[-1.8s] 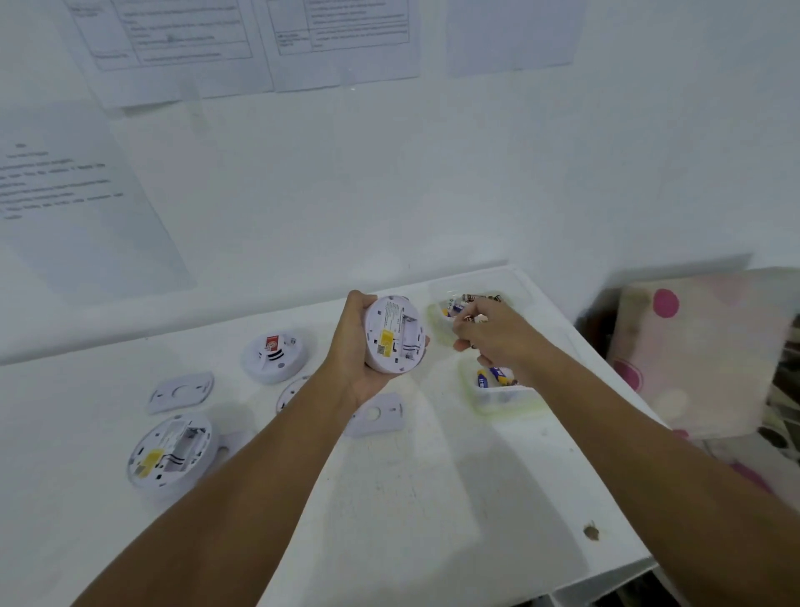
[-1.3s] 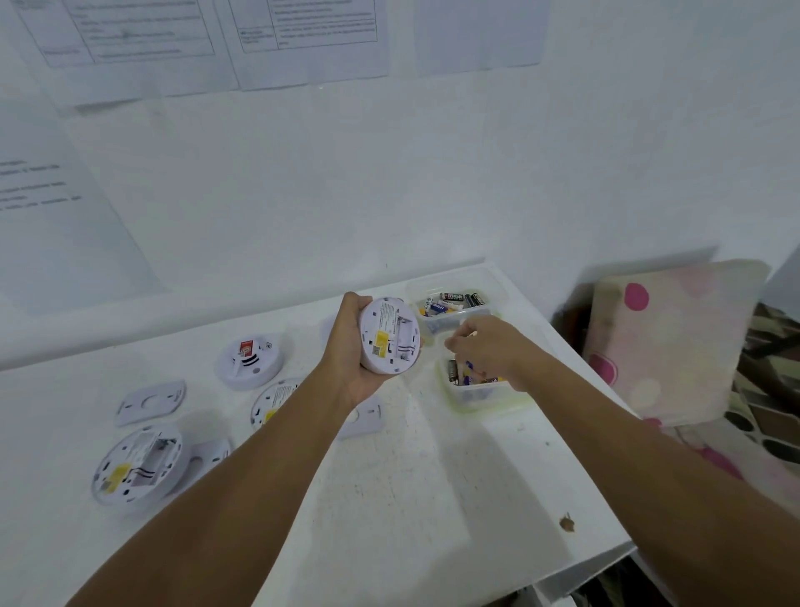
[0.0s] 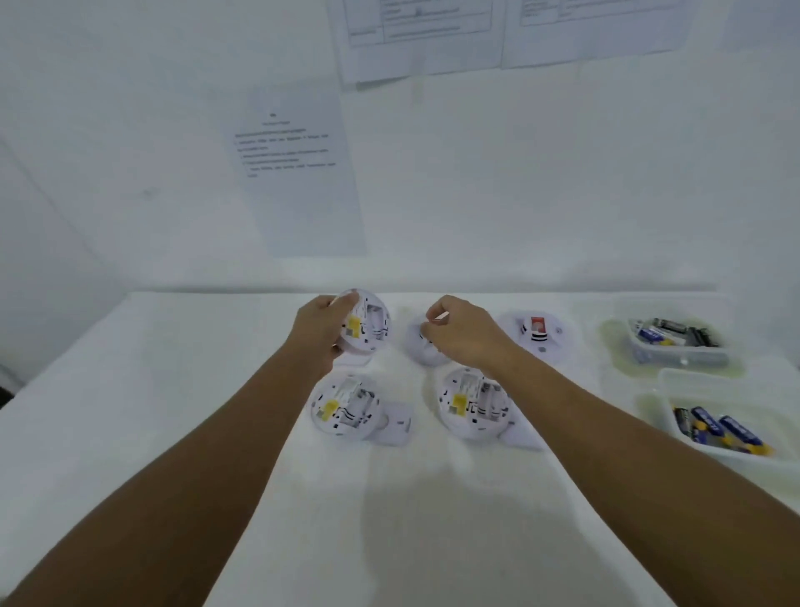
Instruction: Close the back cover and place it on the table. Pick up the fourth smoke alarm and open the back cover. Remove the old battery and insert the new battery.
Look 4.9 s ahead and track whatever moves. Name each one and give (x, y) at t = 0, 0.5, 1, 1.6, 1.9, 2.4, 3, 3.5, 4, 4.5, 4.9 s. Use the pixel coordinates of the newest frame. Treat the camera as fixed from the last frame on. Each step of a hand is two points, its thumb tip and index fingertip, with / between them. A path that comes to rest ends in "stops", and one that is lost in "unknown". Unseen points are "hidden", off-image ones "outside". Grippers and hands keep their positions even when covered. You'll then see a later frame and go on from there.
white round smoke alarm: (364, 320) (345, 341) (328, 338) stops
white round smoke alarm: (424, 342) (424, 342) (437, 333) (426, 303) (417, 301) (424, 304) (406, 301) (392, 305) (407, 306) (463, 316) (504, 327)
white plastic back cover: hidden hidden hidden (438, 299) (424, 298) (433, 301) (452, 283) (439, 341) (453, 352) stops
pair of black batteries: hidden hidden hidden hidden hidden hidden (417, 313) (401, 313) (420, 315) (485, 325) (527, 335)
thin metal pry tool: (440, 315) hidden hidden hidden hidden hidden hidden hidden (468, 312) (512, 323) (556, 338)
left hand: (356, 297)/(356, 305) (334, 317)/(326, 324) (452, 341)/(430, 308) (427, 291)/(436, 292) (410, 262)/(445, 278) (423, 272)/(451, 282) (406, 274)/(417, 284) (388, 274)/(396, 283) (399, 276)/(421, 282) (457, 289)/(488, 293) (507, 289)/(535, 310)
right hand: (422, 322)/(427, 318) (413, 325)/(422, 311) (455, 321)/(452, 306) (442, 300)/(441, 288) (418, 310)/(436, 277) (420, 318)/(437, 277) (438, 302)/(458, 269) (446, 356)/(446, 328) (447, 306)/(448, 298) (487, 329)/(494, 313) (526, 342)/(533, 318)

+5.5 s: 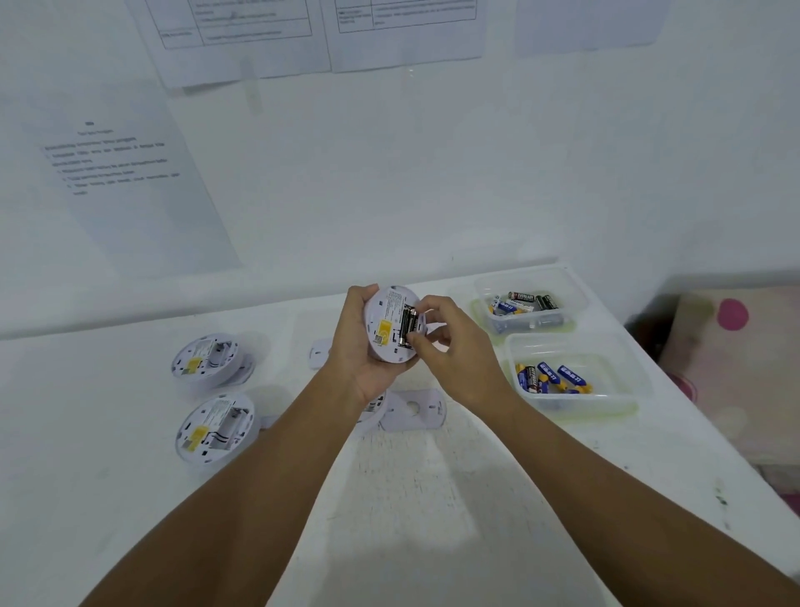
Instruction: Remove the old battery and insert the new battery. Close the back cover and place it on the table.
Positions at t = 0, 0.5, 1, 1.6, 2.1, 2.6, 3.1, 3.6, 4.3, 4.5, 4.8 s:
white round smoke alarm: (394, 324) (397, 326) (396, 326) (389, 324) (393, 327) (386, 327) (389, 327) (393, 324) (484, 336) stops
pair of black batteries: (409, 327) (413, 326) (415, 325) (408, 323) (413, 336) (410, 336) (411, 327) (437, 331) (531, 362) (532, 380) (532, 380)
thin metal pry tool: hidden hidden (432, 310) hidden hidden hidden hidden hidden (542, 340) (534, 335) (521, 326)
left hand: (385, 290)/(410, 301) (384, 293)/(411, 303) (381, 292)/(411, 293) (378, 292)/(405, 291) (389, 295)/(412, 300) (388, 299)/(407, 305) (385, 296)/(405, 310) (381, 294)/(405, 301) (454, 299)/(476, 306) (452, 298)/(471, 304) (448, 301)/(465, 306)
right hand: (412, 333)/(416, 308) (417, 334)/(422, 311) (418, 318)/(422, 304) (416, 334)/(415, 305) (409, 345)/(407, 317) (406, 351)/(403, 324) (396, 332)/(406, 317) (430, 316)/(432, 318) (518, 347)/(529, 351) (517, 345)/(534, 356) (520, 332)/(536, 347)

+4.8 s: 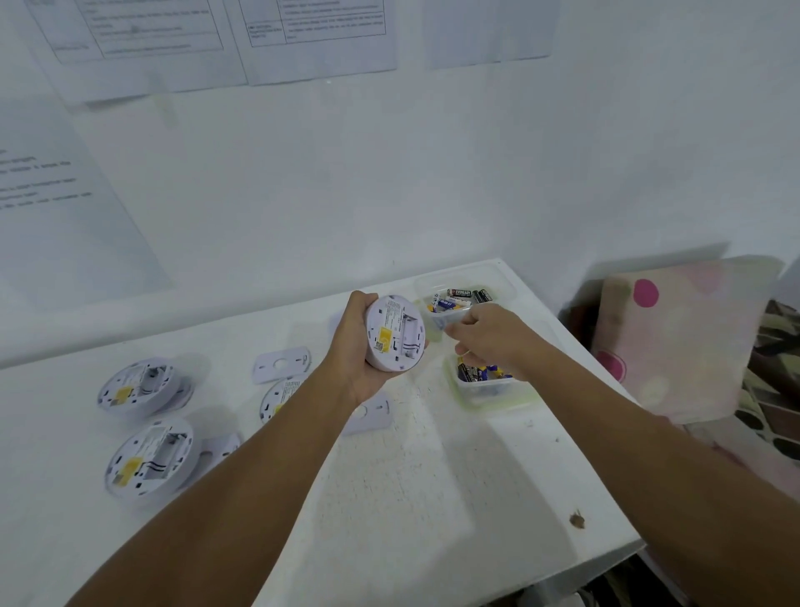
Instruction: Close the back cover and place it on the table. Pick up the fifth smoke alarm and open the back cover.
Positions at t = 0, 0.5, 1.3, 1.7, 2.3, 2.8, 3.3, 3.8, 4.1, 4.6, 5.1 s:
white round smoke alarm: (395, 333) (362, 330) (236, 340) stops
white round smoke alarm: hidden hidden (343, 335) (343, 335) (358, 325) (317, 303) (316, 313) (310, 318) stops
white plastic back cover: hidden hidden hidden hidden hidden (321, 299) (316, 309) (311, 316) (311, 317) (316, 317) (341, 302)
pair of red batteries: hidden hidden hidden hidden hidden hidden (320, 313) (318, 321) (319, 321) (323, 321) (318, 330)
thin metal pry tool: (454, 321) (431, 309) (327, 313) (351, 309) hidden hidden hidden hidden hidden hidden hidden
left hand: (383, 303)/(401, 306) (359, 300)/(378, 307) (254, 326)/(248, 337) (268, 316)/(247, 307) (369, 340)/(350, 310) (311, 277)/(339, 287) (310, 283)/(332, 292) (313, 292)/(322, 302) (315, 293)/(320, 306) (317, 291)/(330, 304) (309, 288)/(317, 304)
right hand: (453, 327)/(468, 338) (410, 307)/(420, 319) (313, 316)/(320, 316) (340, 313)/(343, 314) (380, 310)/(377, 295) (320, 304)/(327, 281) (307, 328)/(319, 288) (304, 340)/(317, 299) (307, 342)/(317, 300) (311, 337)/(322, 295) (330, 327)/(345, 286)

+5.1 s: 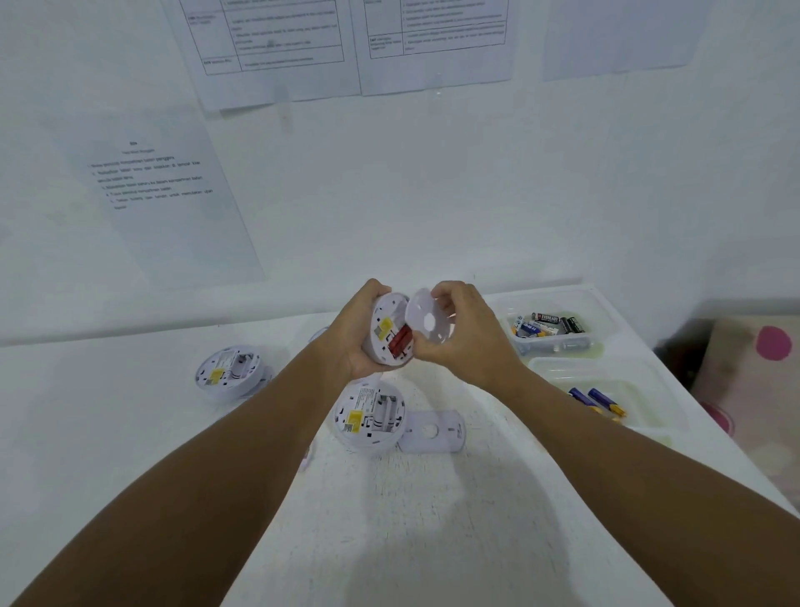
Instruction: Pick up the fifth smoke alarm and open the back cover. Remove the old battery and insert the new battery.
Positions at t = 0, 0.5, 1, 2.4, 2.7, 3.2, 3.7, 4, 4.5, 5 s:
white round smoke alarm: (392, 329) (377, 319) (375, 325) (371, 342) (372, 343) (373, 345) (372, 342) (369, 342) (363, 332) (368, 338)
white plastic back cover: (429, 317) (429, 364) (446, 381) stops
pair of red batteries: (400, 342) (387, 327) (385, 331) (384, 349) (386, 348) (385, 353) (387, 347) (387, 346) (374, 336) (379, 348)
left hand: (395, 298)/(402, 316) (373, 287)/(388, 302) (367, 293)/(381, 305) (359, 308)/(384, 315) (360, 309)/(386, 314) (361, 312)/(385, 319) (361, 309)/(385, 316) (357, 310)/(381, 319) (351, 300)/(375, 310) (361, 301)/(378, 317)
right hand: (413, 341)/(431, 300) (445, 387)/(440, 350) (428, 343)/(423, 320) (390, 347)/(392, 336) (391, 346)/(395, 335) (391, 350)/(395, 339) (390, 344)/(395, 323) (387, 342)/(397, 332) (385, 345)/(382, 331) (372, 359)/(379, 338)

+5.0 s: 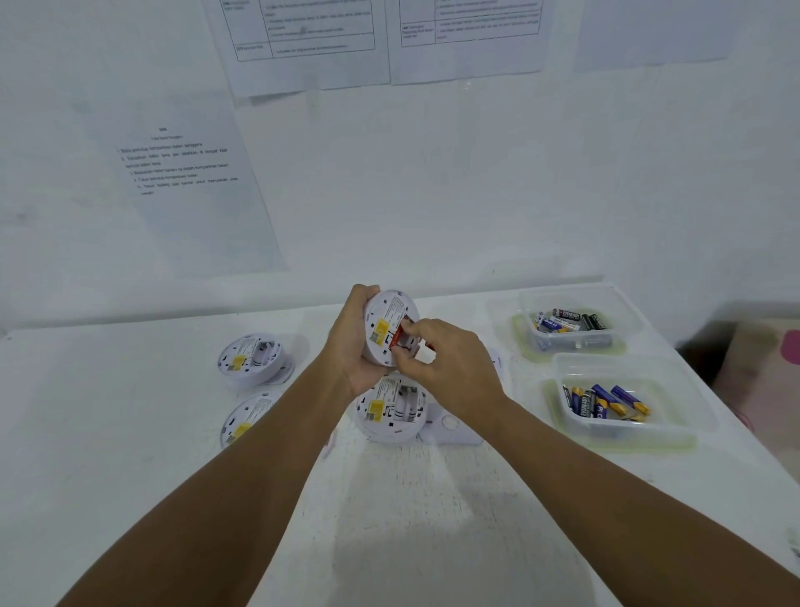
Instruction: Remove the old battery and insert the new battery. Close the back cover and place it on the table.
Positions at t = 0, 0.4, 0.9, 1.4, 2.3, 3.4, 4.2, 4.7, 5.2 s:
white round smoke alarm: (391, 328) (388, 331) (394, 320) (385, 319) (387, 324) (384, 327) (429, 330) (521, 341) (517, 344)
pair of red batteries: (402, 338) (399, 339) (408, 321) (400, 325) (400, 330) (398, 330) (510, 360) (584, 380) (580, 398)
thin metal pry tool: hidden hidden hidden hidden hidden hidden hidden (603, 353) (581, 340)
left hand: (386, 291)/(402, 308) (383, 295)/(402, 312) (387, 287)/(404, 299) (378, 284)/(394, 303) (383, 290)/(399, 312) (375, 290)/(399, 308) (408, 292)/(430, 306) (489, 297)/(514, 312) (481, 302)/(505, 317)
right hand: (397, 348)/(402, 328) (397, 354)/(401, 338) (418, 317)/(416, 306) (402, 337)/(400, 314) (396, 344)/(399, 329) (392, 332)/(402, 326) (472, 309)/(464, 305) (590, 363)/(581, 361) (590, 366)/(586, 370)

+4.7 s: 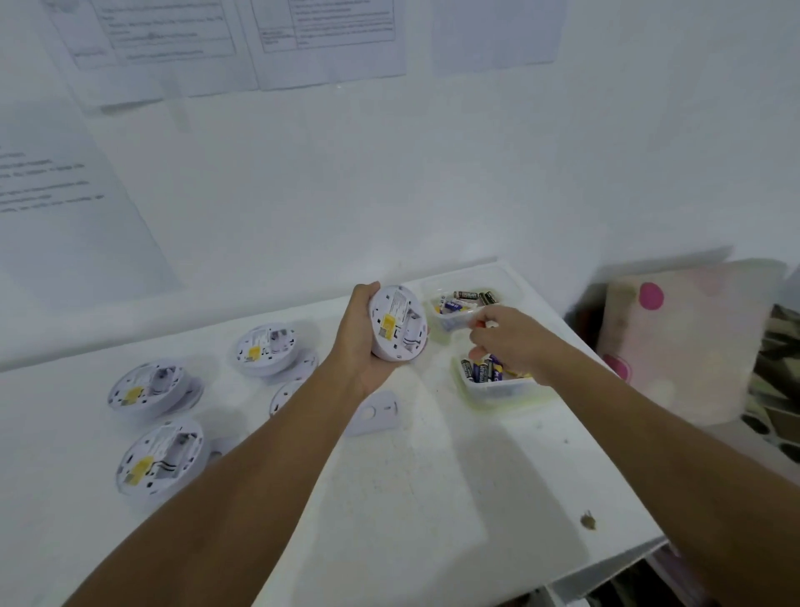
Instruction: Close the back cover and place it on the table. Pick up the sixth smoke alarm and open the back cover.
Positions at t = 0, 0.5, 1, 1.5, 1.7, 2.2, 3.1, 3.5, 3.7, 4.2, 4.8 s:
white round smoke alarm: (398, 323) (393, 326) (373, 317) (367, 319) (362, 320) (355, 329) (355, 329) (355, 329) (355, 329) hidden hidden
white round smoke alarm: (286, 398) (286, 398) (286, 398) (286, 398) (286, 398) (291, 397) (256, 356) (305, 323) (348, 302) (401, 276) (404, 279)
pair of red batteries: (479, 350) (476, 367) stops
thin metal pry tool: (489, 324) (469, 315) (448, 307) (401, 302) (389, 307) hidden hidden hidden hidden hidden hidden
left hand: (384, 288)/(406, 299) (377, 293)/(399, 305) (370, 283)/(385, 297) (356, 305)/(353, 312) (349, 312)/(347, 314) (292, 317)/(293, 324) (271, 322)/(306, 333) (308, 295)/(325, 304) (345, 278)/(363, 286) (387, 264)/(401, 272) (388, 269)/(401, 279)
right hand: (479, 335)/(473, 334) (479, 337)/(475, 341) (438, 311)/(435, 319) (388, 302)/(391, 305) (378, 308)/(379, 307) (285, 401)/(297, 357) (271, 402)/(282, 295) (376, 288)/(370, 280) (419, 272)/(416, 269) (465, 288)/(455, 286) (471, 295)/(459, 294)

